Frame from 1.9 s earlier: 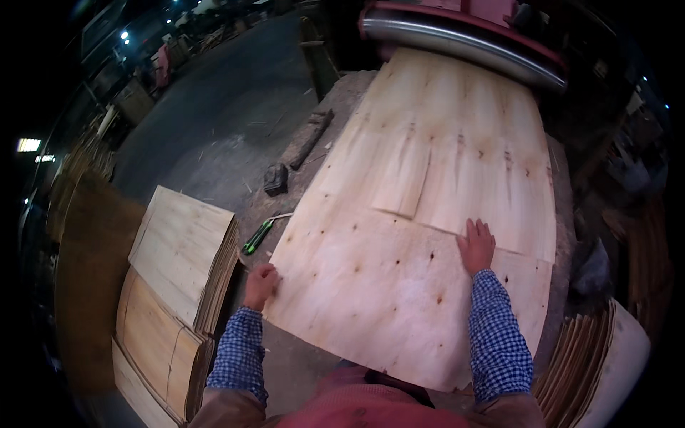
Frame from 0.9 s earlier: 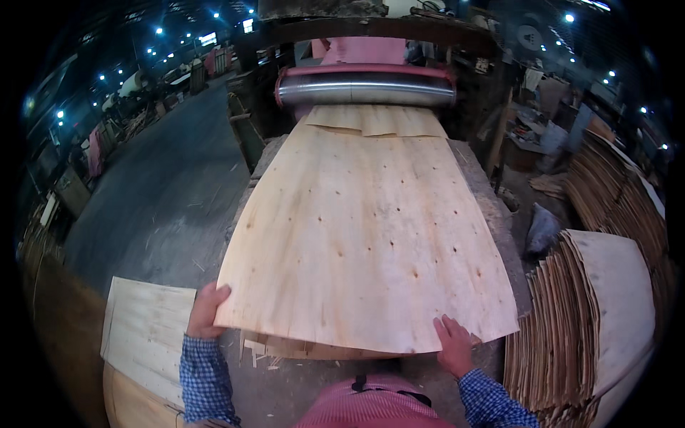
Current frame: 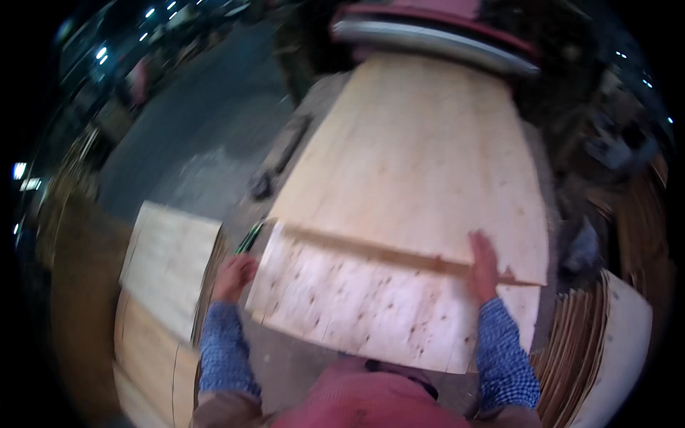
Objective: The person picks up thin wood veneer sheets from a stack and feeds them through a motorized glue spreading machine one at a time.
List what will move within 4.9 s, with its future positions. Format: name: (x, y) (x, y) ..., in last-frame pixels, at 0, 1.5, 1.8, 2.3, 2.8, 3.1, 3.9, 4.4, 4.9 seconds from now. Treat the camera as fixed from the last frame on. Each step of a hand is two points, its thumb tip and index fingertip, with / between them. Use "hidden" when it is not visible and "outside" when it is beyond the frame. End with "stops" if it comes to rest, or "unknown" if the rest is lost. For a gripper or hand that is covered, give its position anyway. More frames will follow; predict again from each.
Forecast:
wide veneer sheet with scattered brown knots: (423, 150) (454, 70) hidden hidden hidden hidden hidden hidden hidden
veneer sheet speckled with small knots: (369, 300) (385, 248) (398, 214) (449, 140) (506, 117) (506, 117) hidden hidden hidden
narrow veneer strip: (517, 310) (517, 310) (517, 310) (517, 310) (548, 225) (583, 252) (467, 256) (492, 157) (473, 122)
left hand: (244, 256)/(251, 258) (246, 300)/(252, 281) (258, 263)/(262, 251) (367, 293)/(372, 293) (486, 311)/(484, 315) (492, 290)/(496, 288) (442, 335)/(446, 318) (338, 311)/(345, 312) (315, 345)/(319, 347)
right hand: (475, 263)/(472, 235) (410, 387)/(414, 370) (440, 354)/(440, 337) (443, 230)/(442, 214) (512, 312)/(524, 303) (508, 338)/(528, 317) (446, 391)/(452, 366) (438, 259)/(439, 237) (430, 255)/(438, 236)

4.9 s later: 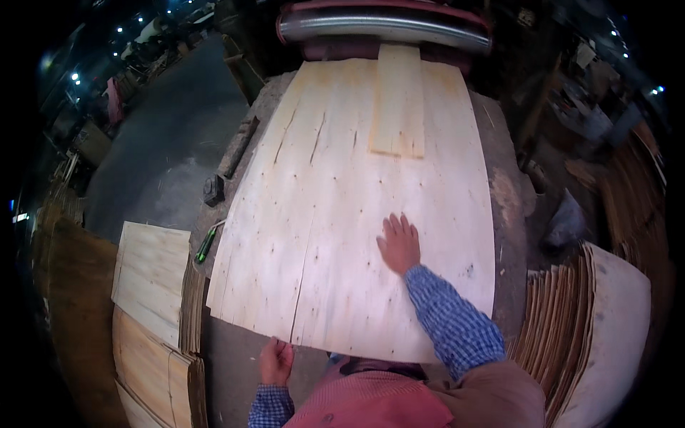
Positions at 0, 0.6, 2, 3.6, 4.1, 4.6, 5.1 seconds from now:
wide veneer sheet with cracks: (359, 193) (322, 242) (363, 186) (359, 181) (362, 180) (354, 207) (334, 183)
left hand: (274, 338)/(279, 340) (252, 305)/(258, 298) (256, 316)/(261, 308) (258, 317)/(276, 304) (264, 303)/(282, 292) (296, 312)/(306, 308) (306, 383)/(309, 388)
right hand: (381, 242)/(389, 222) (392, 360)/(401, 330) (467, 323)/(487, 307) (486, 305)/(486, 305) (487, 285)/(486, 291) (517, 273)/(532, 268) (455, 281)/(452, 275)

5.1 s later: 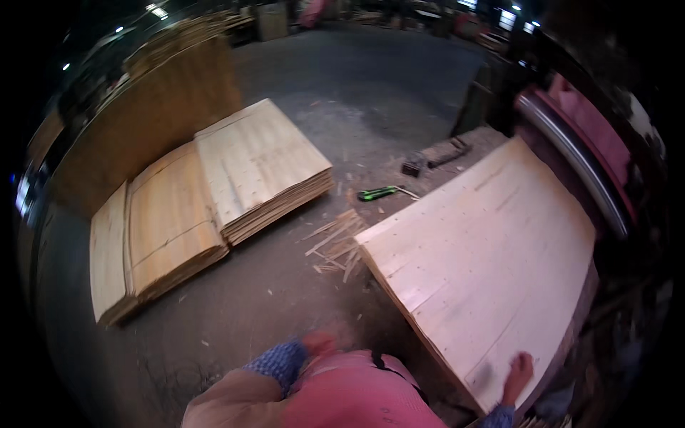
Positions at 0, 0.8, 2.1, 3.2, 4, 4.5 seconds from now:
small thin wood sliver: (408, 193) (423, 198) (331, 200) (328, 188) (327, 194) (333, 198)
left hand: (333, 338)/(331, 344) (240, 364)/(243, 369) (333, 183)/(331, 188) (323, 180)/(322, 184) (324, 182)/(323, 187) (324, 188)/(325, 193)
right hand: (517, 361)/(519, 357) (429, 205)/(430, 204) (327, 196)/(327, 201) (324, 177)/(328, 181) (327, 183)/(329, 190) (338, 187)/(334, 191)

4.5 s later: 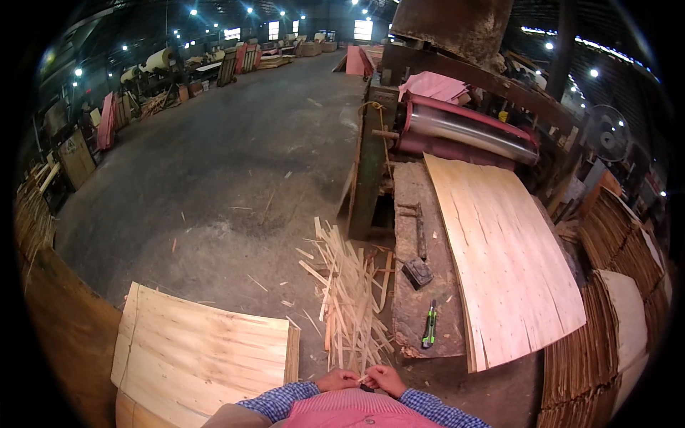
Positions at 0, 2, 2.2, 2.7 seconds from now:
left hand: (357, 384)/(359, 384) (360, 333)/(356, 328) (426, 337)/(419, 331) (537, 301)/(533, 297)
right hand: (369, 371)/(365, 375) outside outside (519, 399)/(514, 402)

